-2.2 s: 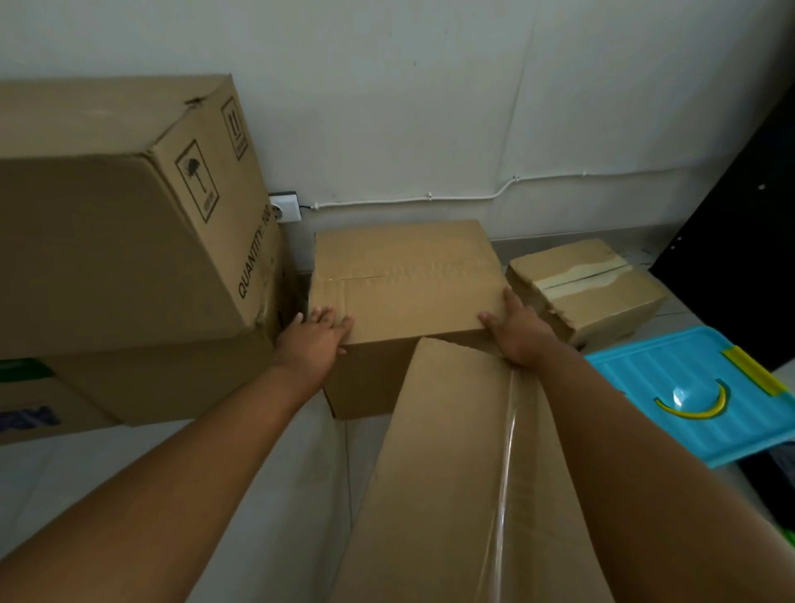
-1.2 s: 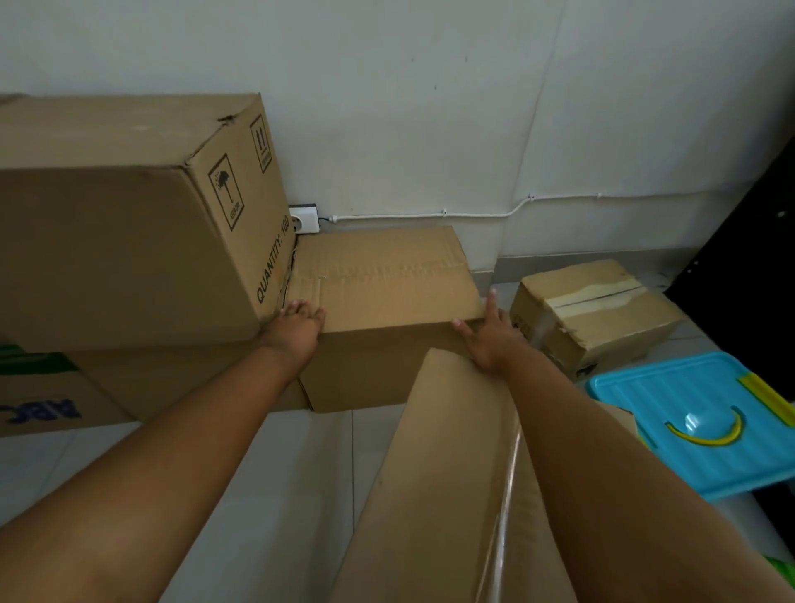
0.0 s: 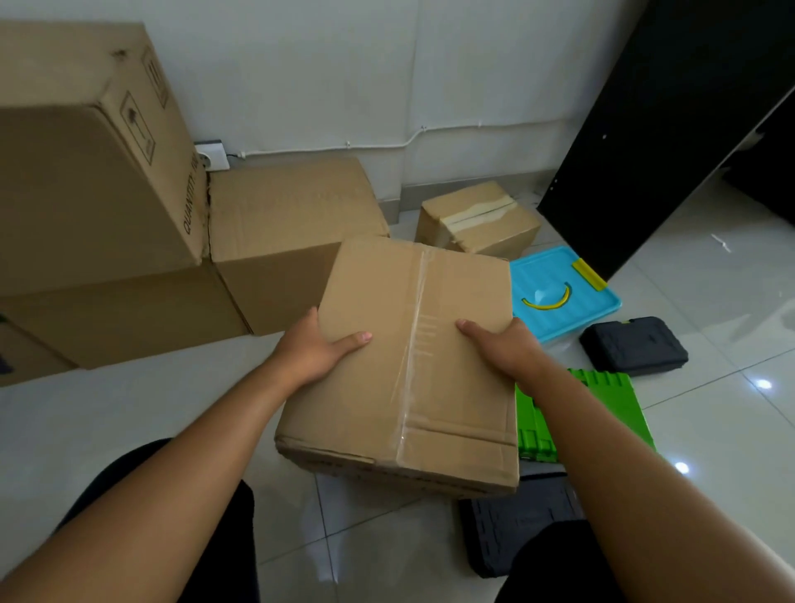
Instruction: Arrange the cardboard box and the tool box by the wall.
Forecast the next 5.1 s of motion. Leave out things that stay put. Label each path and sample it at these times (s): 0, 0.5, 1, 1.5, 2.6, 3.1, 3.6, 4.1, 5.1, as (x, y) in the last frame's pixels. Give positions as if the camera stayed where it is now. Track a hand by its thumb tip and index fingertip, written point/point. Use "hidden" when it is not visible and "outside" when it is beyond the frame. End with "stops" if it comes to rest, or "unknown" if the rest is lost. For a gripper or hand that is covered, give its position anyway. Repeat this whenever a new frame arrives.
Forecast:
large clear-taped cardboard box: (410, 367) (412, 255) (342, 171) (351, 194) (310, 157) (289, 151) (294, 152) (304, 153) (226, 162)
left hand: (373, 335)/(338, 315) (374, 163)/(338, 176) (311, 62)/(248, 88) (336, 125)/(292, 85) (273, 174)/(244, 111) (189, 156)/(170, 86) (183, 143)/(168, 82) (270, 155)/(249, 84) (382, 147)/(360, 111)
right hand: (457, 315)/(493, 323) (489, 148)/(532, 187) (413, 84)/(440, 112) (406, 117)/(448, 133) (349, 84)/(425, 59) (337, 118)/(375, 79) (340, 127)/(372, 75) (398, 177)/(438, 92) (503, 225)/(520, 190)

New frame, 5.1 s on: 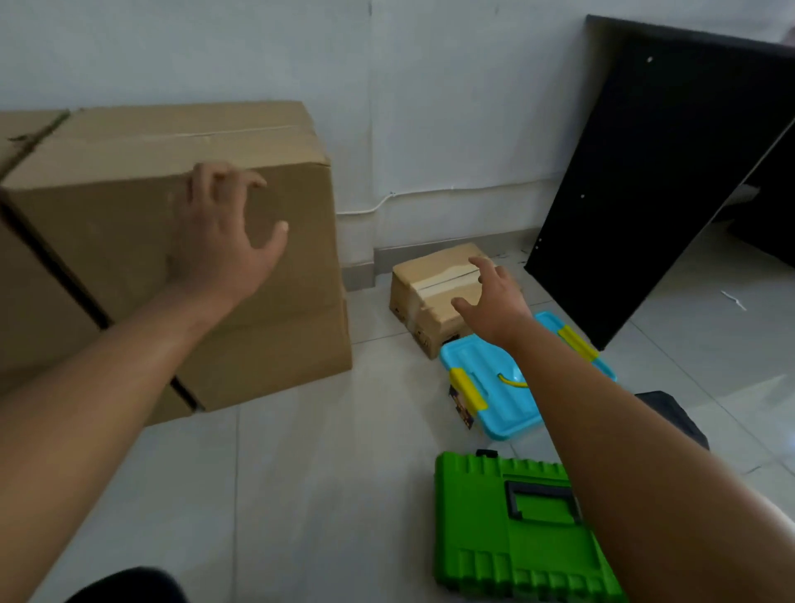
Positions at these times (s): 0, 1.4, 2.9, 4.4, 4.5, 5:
small cardboard box with pale tape: (437, 296) (458, 287) (397, 298) (407, 337) stops
clear plastic box with blue lid: (509, 379) (509, 379) (509, 379) (463, 267) (452, 270) (423, 266)
left hand: (285, 225)/(257, 187) (451, 315)/(454, 298) (375, 337)/(369, 309) (433, 250)/(394, 247) (435, 247)/(381, 245) (409, 288)/(382, 275)
right hand: (455, 299)/(473, 260) (490, 301)/(494, 285) (442, 321)/(448, 286) (539, 269)/(547, 236) (510, 283)/(516, 244) (472, 286)/(478, 262)

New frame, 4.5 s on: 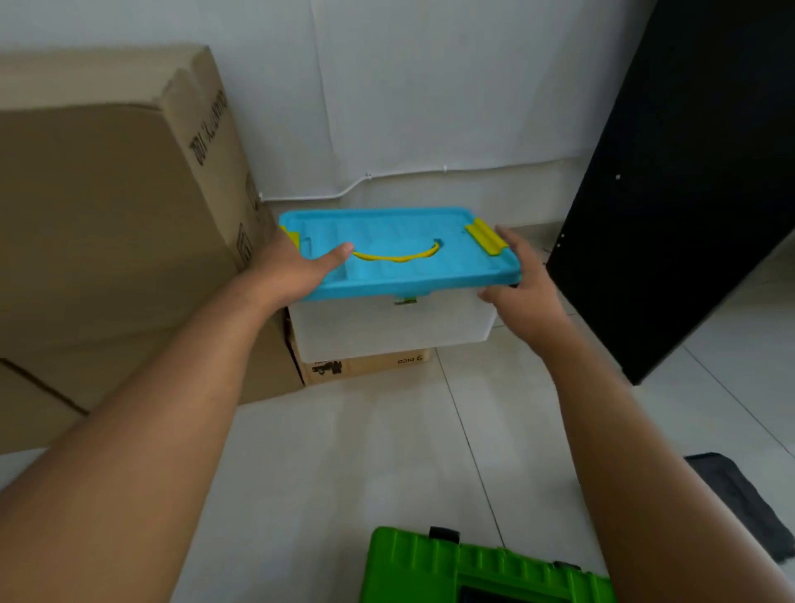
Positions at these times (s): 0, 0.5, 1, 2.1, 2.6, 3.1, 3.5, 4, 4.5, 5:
clear plastic box with blue lid: (397, 274) (364, 267) (351, 258) (379, 292) stops
green and black toolbox: (484, 574) (484, 574) (484, 574) (484, 574) outside (521, 478) (575, 312) (385, 186) (375, 210) (363, 207)
left hand: (359, 240)/(307, 237) (340, 297)/(314, 278) (329, 284)/(318, 258) (536, 544)/(514, 465) outside/(350, 555) (467, 471)/(376, 439) (521, 347)/(402, 289) (320, 244)/(253, 141) (302, 241)/(270, 184) (284, 240)/(280, 200)
right hand: (483, 295)/(494, 238) (436, 297)/(448, 264) (426, 269)/(440, 246) (601, 492)/(607, 452) outside/(648, 581) (603, 471)/(662, 444) (679, 259)/(754, 237) (457, 181)/(479, 117) (455, 230)/(451, 176) (450, 213)/(438, 175)

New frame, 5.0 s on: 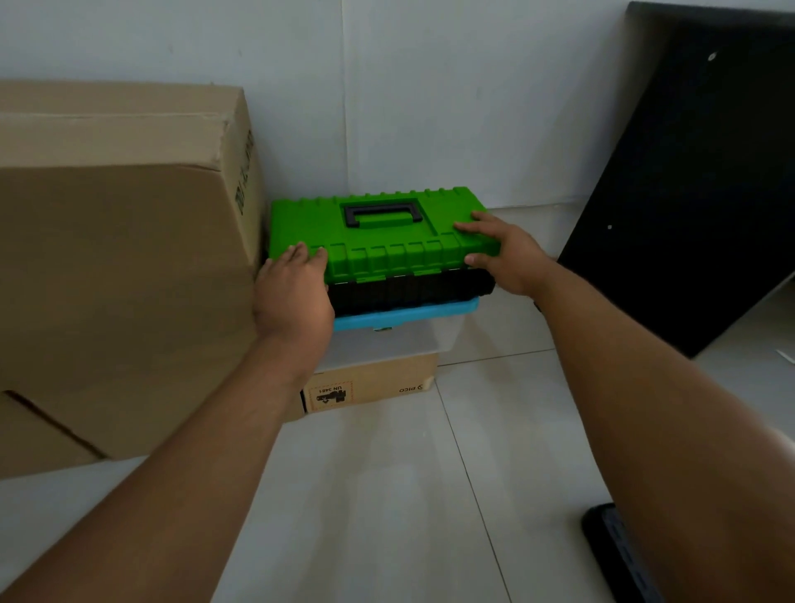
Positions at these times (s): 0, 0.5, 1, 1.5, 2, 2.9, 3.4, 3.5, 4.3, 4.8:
green and black toolbox: (383, 249) (396, 260) stops
black tool case with lime latch: (619, 553) (619, 553) (619, 553) (624, 533) (605, 402) (394, 193) (392, 198) stops
left hand: (314, 284)/(312, 245) (425, 311)/(416, 278) (627, 536)/(583, 481) (636, 550)/(596, 509) (596, 412)/(540, 367) (373, 236)/(321, 172) (367, 218)/(321, 175) (365, 229)/(331, 188) outside outside
right hand: (468, 262)/(458, 227) (536, 317)/(557, 274) (686, 513)/(728, 487) (670, 551)/(720, 561) (675, 420)/(708, 411) (446, 208)/(470, 173) (458, 221)/(484, 177) (479, 239)/(509, 195) outside outside

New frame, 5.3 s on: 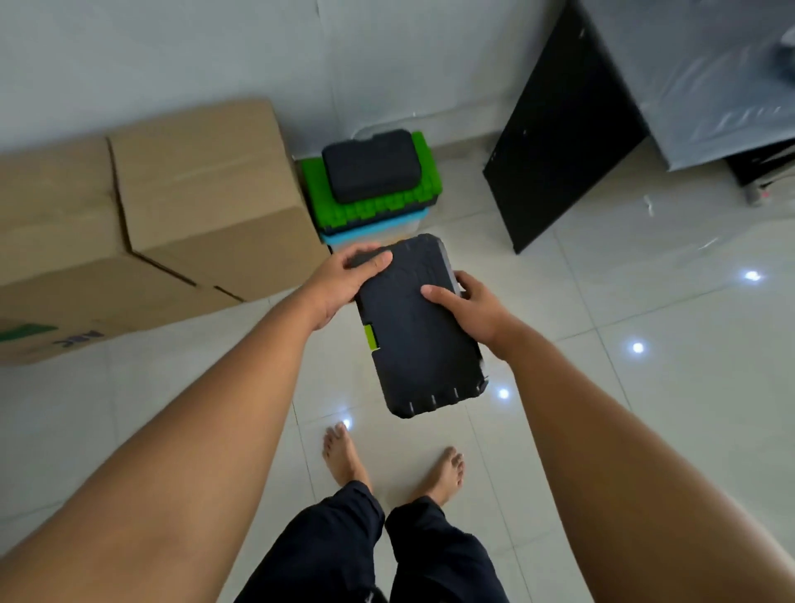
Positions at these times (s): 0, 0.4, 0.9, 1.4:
black tool case with lime latch: (419, 326) (396, 226) (398, 149) (370, 132)
left hand: (397, 255)/(386, 249) (366, 254)/(354, 237) (359, 130)/(350, 159) (339, 133)/(325, 139)
right hand: (423, 287)/(436, 280) (421, 206)/(433, 222) (446, 129)/(448, 135) (409, 120)/(410, 122)

